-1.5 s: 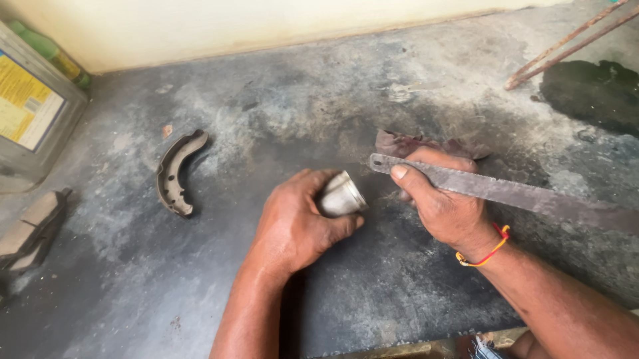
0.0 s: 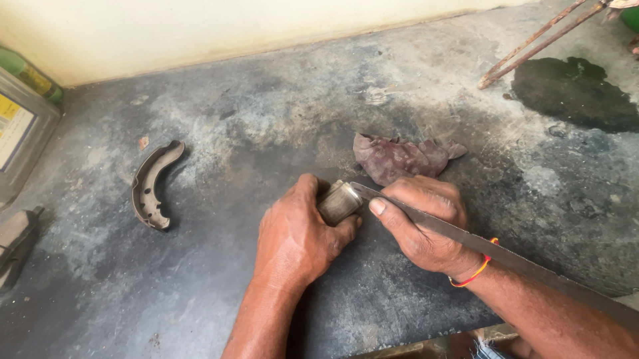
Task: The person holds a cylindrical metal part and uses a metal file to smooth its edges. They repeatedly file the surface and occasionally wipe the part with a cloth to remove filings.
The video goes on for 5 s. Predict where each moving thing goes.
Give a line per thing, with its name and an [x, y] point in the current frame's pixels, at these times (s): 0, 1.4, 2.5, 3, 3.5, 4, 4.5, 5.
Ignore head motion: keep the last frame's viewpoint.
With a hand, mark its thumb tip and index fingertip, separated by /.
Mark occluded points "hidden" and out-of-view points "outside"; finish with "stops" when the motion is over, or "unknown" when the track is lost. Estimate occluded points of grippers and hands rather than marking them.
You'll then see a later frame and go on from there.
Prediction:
long flat metal file blade: [496, 253] [494, 267] [500, 240] [499, 246] [498, 254] [498, 242] [498, 253] [498, 253]

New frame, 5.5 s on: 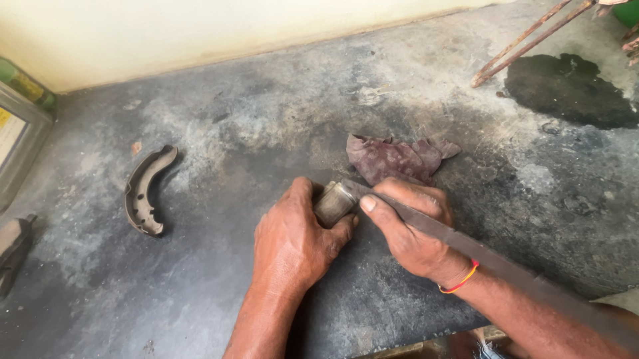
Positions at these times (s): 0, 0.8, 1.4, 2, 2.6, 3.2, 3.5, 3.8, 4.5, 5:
cylindrical metal part: [333, 203] [334, 201] [332, 202] [340, 205] [339, 205] [338, 203] [340, 209] [334, 202] [341, 209] [342, 214]
long flat metal file blade: [489, 258] [492, 249] [493, 235] [496, 240] [500, 254] [507, 260] [509, 241] [508, 243] [509, 255] [507, 251]
left hand: [351, 225]/[317, 194] [348, 225]/[322, 184] [350, 224]/[323, 183] [357, 226]/[334, 189] [355, 221]/[338, 191] [356, 221]/[337, 189] [350, 247]/[331, 181] [353, 229]/[327, 181] [351, 218]/[330, 184] [364, 251]/[335, 188]
right hand: [369, 199]/[375, 211] [373, 195]/[378, 206] [375, 199]/[383, 214] [376, 195]/[382, 208] [379, 202]/[387, 215] [383, 214]/[392, 225] [392, 201]/[398, 215] [392, 203]/[398, 215] stops

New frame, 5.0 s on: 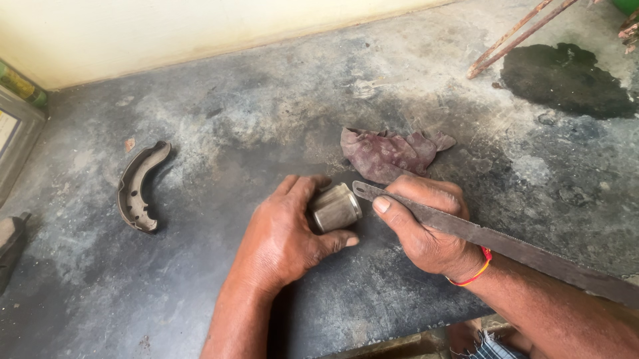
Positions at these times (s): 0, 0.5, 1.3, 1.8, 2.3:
long flat metal file blade: [499, 242] [497, 246] [488, 249] [488, 248] [492, 253]
left hand: [357, 244]/[328, 181] [353, 226]/[326, 181] [351, 230]/[329, 185] [352, 226]/[327, 186] [349, 214]/[324, 183]
right hand: [382, 199]/[390, 210] [379, 201]/[386, 212] [366, 195]/[377, 208] [366, 193]/[377, 209] [369, 199]/[383, 212]

